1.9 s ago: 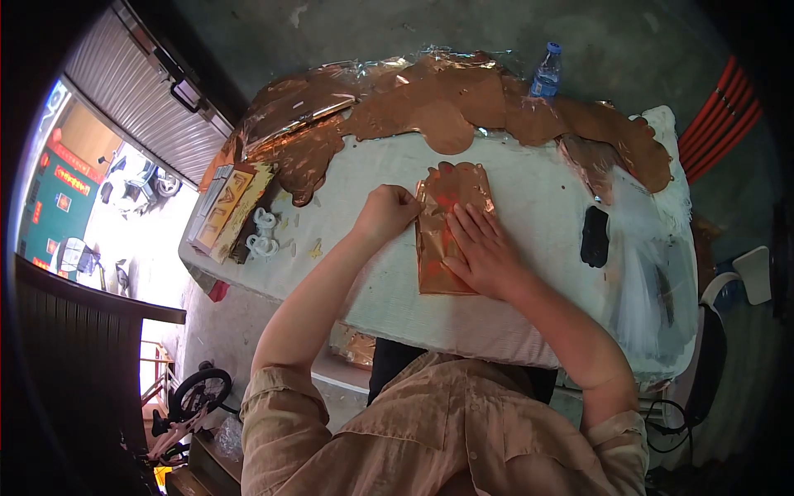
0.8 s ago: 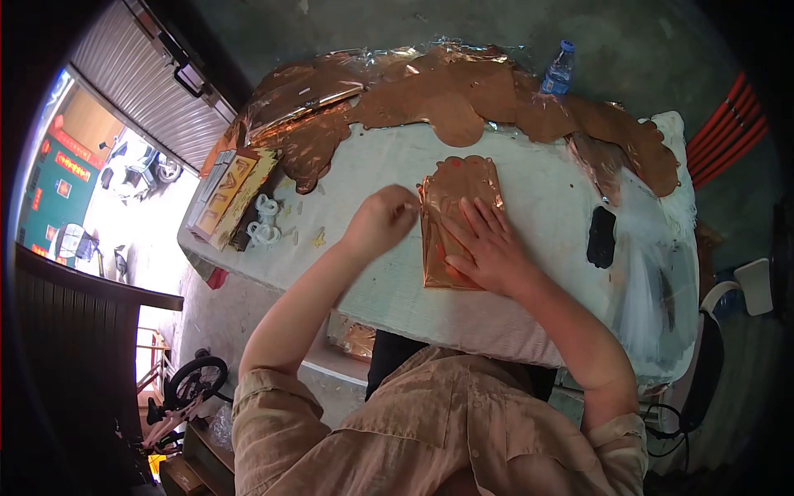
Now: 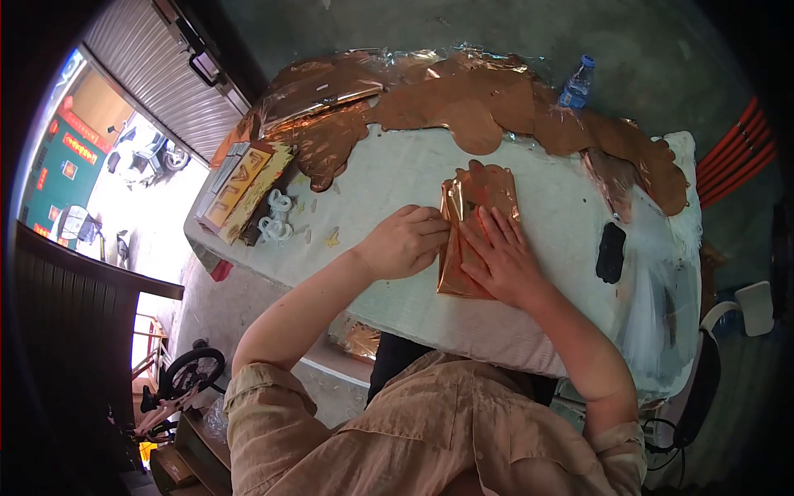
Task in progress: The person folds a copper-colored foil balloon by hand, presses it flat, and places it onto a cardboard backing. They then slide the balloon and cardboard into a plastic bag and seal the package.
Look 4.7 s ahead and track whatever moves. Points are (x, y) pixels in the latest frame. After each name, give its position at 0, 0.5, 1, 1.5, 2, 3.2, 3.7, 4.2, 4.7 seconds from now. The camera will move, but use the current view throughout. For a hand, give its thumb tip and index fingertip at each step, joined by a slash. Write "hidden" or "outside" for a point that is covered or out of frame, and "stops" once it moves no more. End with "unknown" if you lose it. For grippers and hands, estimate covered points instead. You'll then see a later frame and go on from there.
left hand: (433, 249)/(449, 234) (448, 233)/(452, 201) (449, 238)/(451, 198) (449, 241)/(446, 191) (448, 242)/(446, 195) (422, 312)/(435, 296) (426, 300)/(438, 285) (450, 209)/(436, 199) (451, 207)/(441, 196)

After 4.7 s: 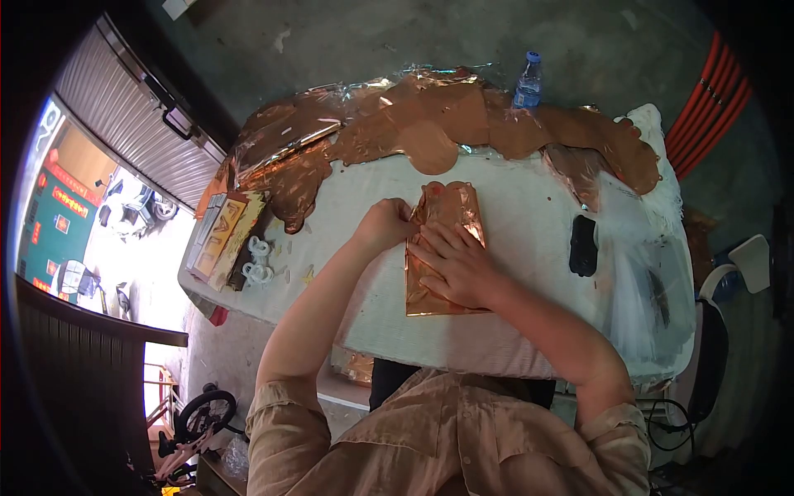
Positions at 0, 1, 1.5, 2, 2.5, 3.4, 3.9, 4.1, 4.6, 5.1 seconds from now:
copper foil balloon: (447, 250) (448, 250) (447, 272) (452, 290) (457, 315) (458, 314) (449, 319) stops
left hand: (415, 230)/(405, 221) (411, 233)/(405, 234) (406, 257)/(391, 257) (403, 274)/(397, 270) (415, 318)/(424, 298) (434, 342)/(438, 323) (431, 343)/(436, 324) (418, 349)/(430, 327) (401, 304)/(405, 294) (405, 300)/(413, 286)

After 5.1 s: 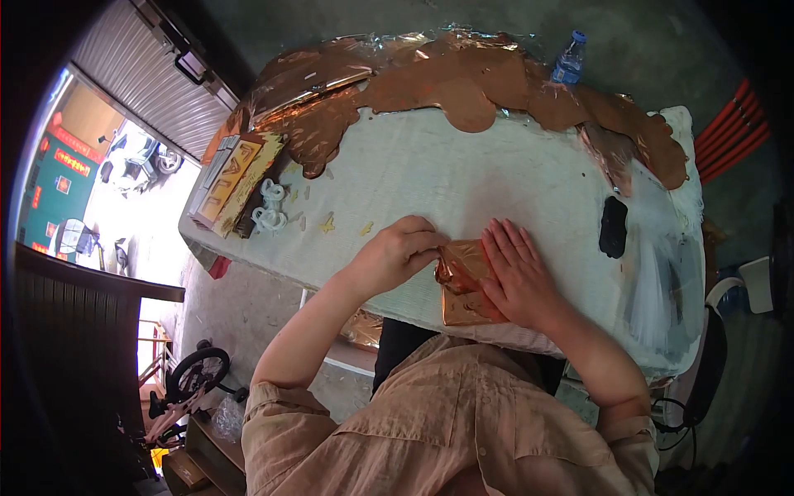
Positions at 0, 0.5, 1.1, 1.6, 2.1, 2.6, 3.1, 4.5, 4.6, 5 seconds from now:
left hand: (435, 258)/(446, 243) (431, 267)/(434, 252) (438, 274)/(443, 258) (439, 288)/(452, 272) (434, 286)/(453, 272) (439, 257)/(441, 244) (441, 266)/(450, 257) (437, 253)/(442, 243) (440, 256)/(448, 243) (436, 262)/(448, 248)

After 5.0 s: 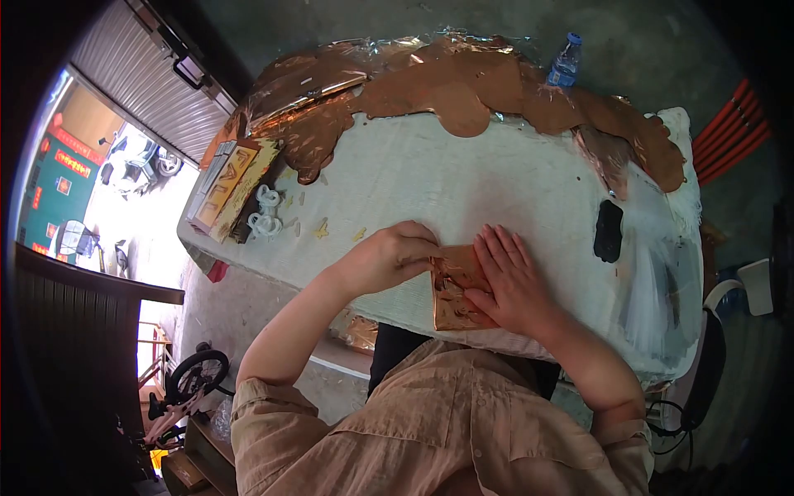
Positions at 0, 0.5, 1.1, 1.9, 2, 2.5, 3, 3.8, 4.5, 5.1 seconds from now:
left hand: (427, 268)/(439, 254) (432, 269)/(443, 257) (431, 275)/(448, 258) (433, 277)/(443, 266) (431, 278)/(442, 269) (423, 279)/(436, 268) (422, 281)/(435, 271) (419, 283)/(437, 270) (420, 282)/(435, 272) (416, 291)/(436, 275)

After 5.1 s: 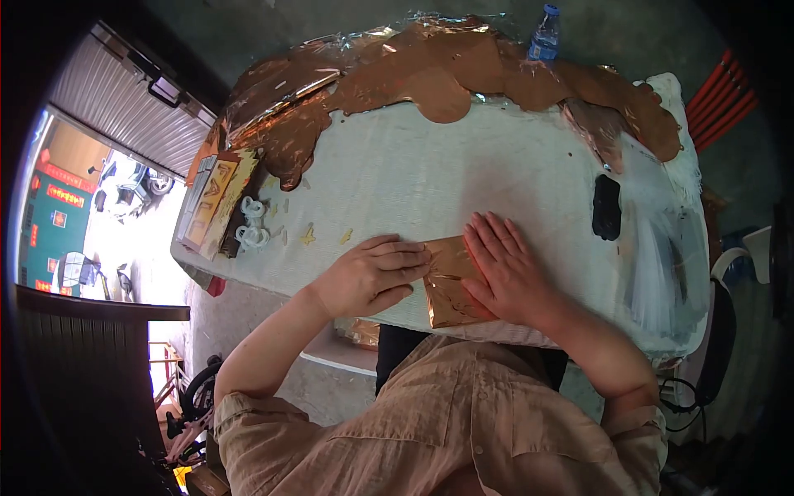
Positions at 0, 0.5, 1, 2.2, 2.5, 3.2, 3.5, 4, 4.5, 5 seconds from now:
left hand: (408, 290)/(427, 272) (402, 256)/(418, 233) (411, 285)/(437, 262) (413, 289)/(425, 277) (413, 292)/(428, 279) (419, 289)/(431, 277) (413, 279)/(421, 269) (419, 282)/(422, 276) (419, 277)/(428, 267) (414, 282)/(429, 270)

